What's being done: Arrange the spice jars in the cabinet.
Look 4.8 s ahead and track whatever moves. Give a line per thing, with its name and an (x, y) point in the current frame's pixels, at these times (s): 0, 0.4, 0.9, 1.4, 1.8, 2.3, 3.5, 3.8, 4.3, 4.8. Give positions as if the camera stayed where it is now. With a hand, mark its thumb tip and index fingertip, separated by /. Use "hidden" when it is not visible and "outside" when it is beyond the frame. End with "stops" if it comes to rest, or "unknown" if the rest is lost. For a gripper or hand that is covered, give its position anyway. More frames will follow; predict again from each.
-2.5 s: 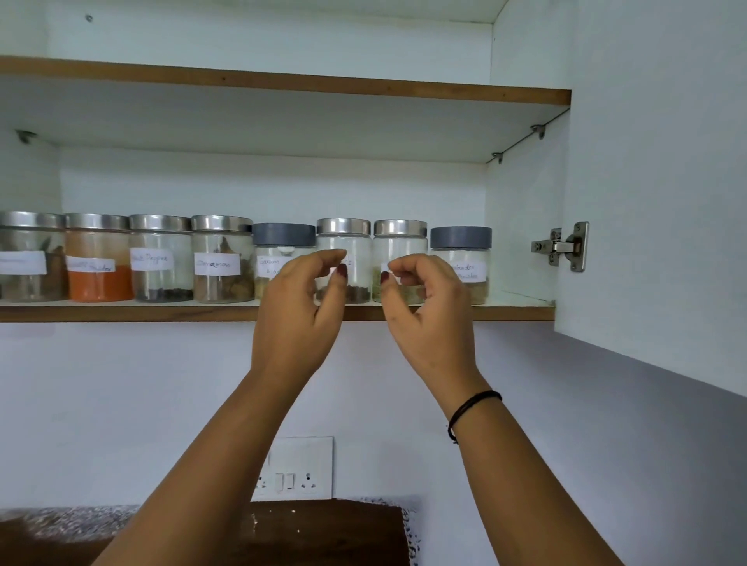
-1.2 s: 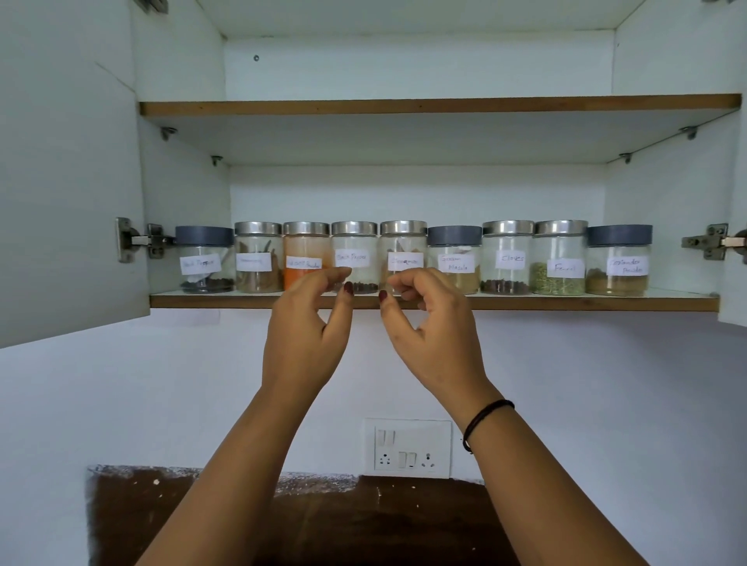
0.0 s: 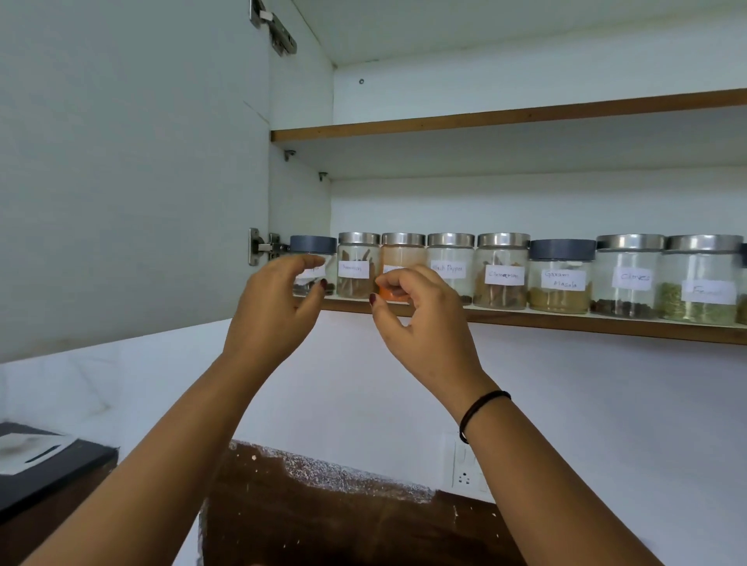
black pepper jar with grey lid: (313, 265) (313, 265) (307, 266) (316, 266) (324, 267) (330, 267) (332, 259) stops
cinnamon jar with steel lid: (357, 265) (357, 265) (359, 266) (365, 268) (369, 267) (374, 266) (381, 274) stops
left hand: (320, 281)/(318, 254) (296, 249)/(304, 232) (320, 241)/(321, 243) (328, 243)/(331, 243) (335, 243)/(339, 242) (341, 245)/(343, 243) (348, 234)/(358, 227) (377, 225)/(388, 218) (402, 235)/(411, 229) (404, 239)/(408, 234)
right hand: (378, 296)/(377, 286) (351, 250)/(348, 239) (353, 230)/(356, 240) (360, 231)/(358, 231) (363, 233)/(360, 229) (365, 238)/(361, 235) (359, 244)/(352, 238) (390, 211)/(386, 215) (436, 232)/(445, 235) (449, 234)/(445, 236)

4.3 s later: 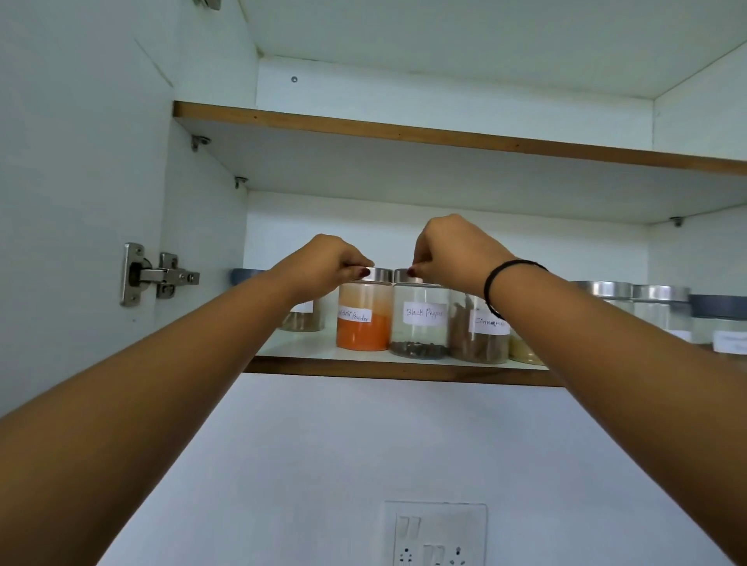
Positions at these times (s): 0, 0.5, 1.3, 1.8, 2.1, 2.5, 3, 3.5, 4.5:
orange chilli powder jar: (364, 309) (357, 309) (344, 306) (344, 305) (346, 295) stops
black pepper jar with steel lid: (420, 313) (406, 311) (385, 306) (382, 308) (393, 308) stops
cinnamon jar with steel lid: (480, 323) (480, 323) (480, 323) (480, 323) (480, 323) (480, 323) (487, 321) (473, 317) (438, 311)
garam masala jar with grey lid: (525, 348) (525, 348) (525, 348) (525, 348) (525, 348) (525, 348) (546, 326) (525, 323) (480, 316)
left hand: (362, 267)/(370, 260) (358, 271)/(361, 265) (348, 273)/(345, 276) (344, 273)/(343, 281) (349, 263)/(345, 258) (405, 246)/(409, 229) (503, 282)/(493, 274) (482, 281)/(477, 275) (448, 285)/(441, 279)
right hand: (411, 266)/(421, 271) (413, 269)/(407, 270) (400, 279)/(394, 283) (391, 285)/(387, 288) (382, 277)/(381, 262) (414, 238)/(404, 220) (537, 278)/(530, 283) (528, 284)/(514, 287) (487, 287)/(477, 290)

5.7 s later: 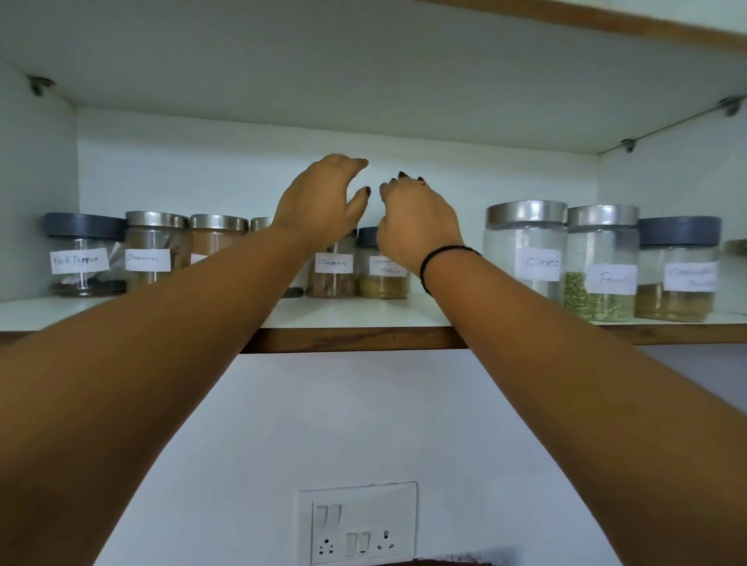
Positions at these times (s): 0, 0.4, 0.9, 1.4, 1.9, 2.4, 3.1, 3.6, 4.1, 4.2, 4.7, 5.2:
cloves jar with steel lid: (525, 249) (525, 249) (537, 263) (526, 263) (519, 262) (500, 261) (467, 262) (461, 264) (483, 250) stops
green fennel jar with steel lid: (601, 263) (601, 263) (619, 264) (590, 263) (572, 264) (536, 265) (495, 264) stops
coriander powder jar with grey lid: (677, 268) (677, 268) (677, 268) (677, 268) (677, 268) (677, 268) (677, 268) (677, 268) (677, 268) (677, 268) (677, 268) (701, 270)
left hand: (364, 187)/(363, 158) (503, 171)/(495, 171) (568, 211)/(548, 207) (542, 218)/(531, 207) (526, 221)/(518, 209) (493, 229)/(486, 219) (456, 234)/(451, 227) (449, 238)/(443, 220) (448, 231)/(445, 197) (456, 227)/(454, 194) (581, 223)/(567, 206) (678, 225)/(657, 242)
right hand: (392, 216)/(388, 207) (542, 123)/(523, 130) (607, 198)/(598, 203) (581, 206)/(576, 206) (566, 206)/(560, 208) (542, 220)/(529, 228) (505, 239)/(505, 245) (498, 242)/(501, 246) (497, 247)/(485, 237) (504, 237)/(492, 225) (591, 179)/(571, 187) (679, 201)/(714, 221)

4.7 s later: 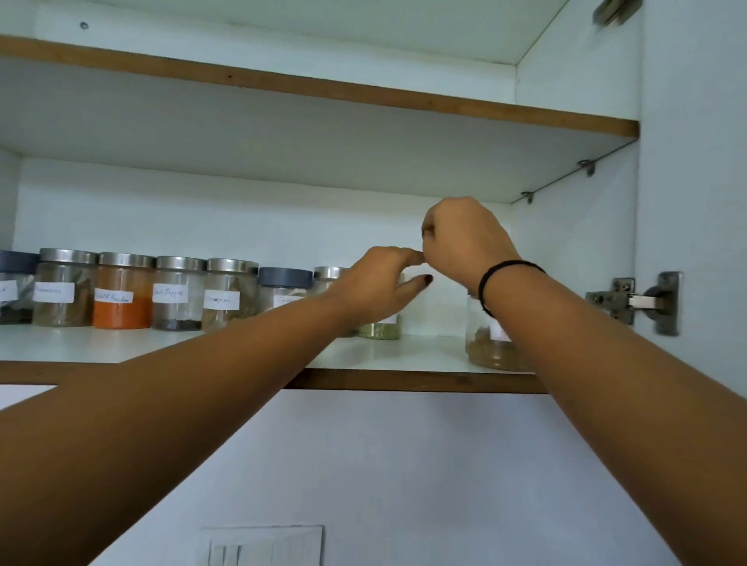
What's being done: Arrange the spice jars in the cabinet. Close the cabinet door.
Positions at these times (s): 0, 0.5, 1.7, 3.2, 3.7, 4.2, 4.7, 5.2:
coriander powder jar with grey lid: (497, 329) (517, 322) (438, 313) (431, 311) stops
left hand: (429, 272)/(429, 255) (507, 278)/(494, 292) (431, 284)/(427, 282) (422, 279)/(421, 263) (415, 265)/(408, 271) (399, 249)/(403, 246) (278, 210)/(295, 208) outside
right hand: (442, 232)/(431, 238) (514, 255)/(537, 275) (440, 272)/(447, 288) (447, 284)/(444, 279) (451, 283)/(456, 295) (421, 269)/(414, 253) (296, 264)/(290, 257) outside

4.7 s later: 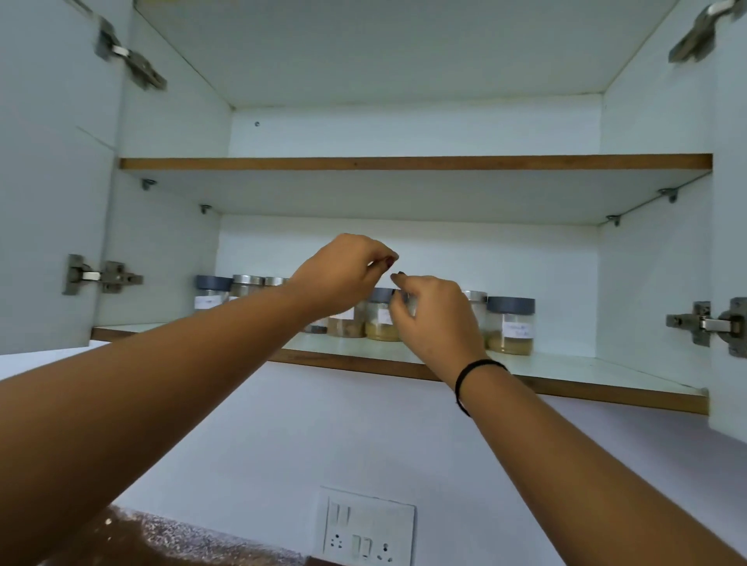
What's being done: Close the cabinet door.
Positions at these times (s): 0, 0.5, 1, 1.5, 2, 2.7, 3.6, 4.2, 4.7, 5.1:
wood-grain cabinet door with white inside: (53, 175) (53, 175) (53, 175) (53, 175) outside outside (68, 117) (142, 138) (159, 151) (177, 156)
left hand: (387, 255)/(397, 252) (158, 225)/(181, 222) outside unknown
right hand: (398, 290)/(394, 284) (156, 310)/(157, 300) outside outside outside outside (62, 389)/(111, 364) (247, 364)/(271, 309) (292, 364)/(309, 319) (317, 359)/(333, 317)

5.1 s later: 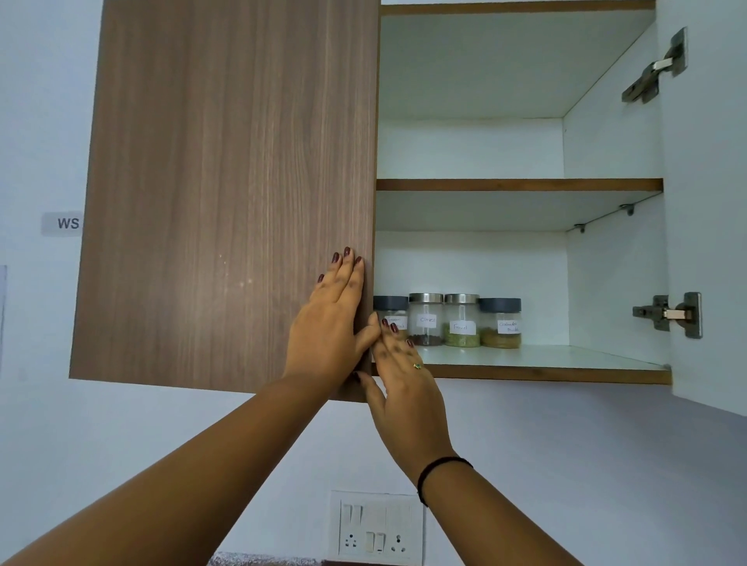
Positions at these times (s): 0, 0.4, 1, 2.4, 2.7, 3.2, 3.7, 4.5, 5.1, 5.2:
wood-grain cabinet door with white inside: (231, 187) (239, 204) (251, 253) (253, 205) stops
wood-edged cabinet door with white inside: (706, 198) (706, 198) (706, 198) (706, 198) (706, 198) (706, 198) (706, 198) outside outside outside
left hand: (378, 309)/(357, 255) (382, 307)/(360, 256) (380, 310)/(361, 267) (419, 309)/(395, 259) (422, 310)/(398, 254) (654, 361)/(594, 265) outside unknown
right hand: (363, 368)/(374, 329) (367, 369)/(377, 333) (372, 361)/(377, 332) (435, 343)/(432, 316) (472, 343)/(474, 317) outside unknown

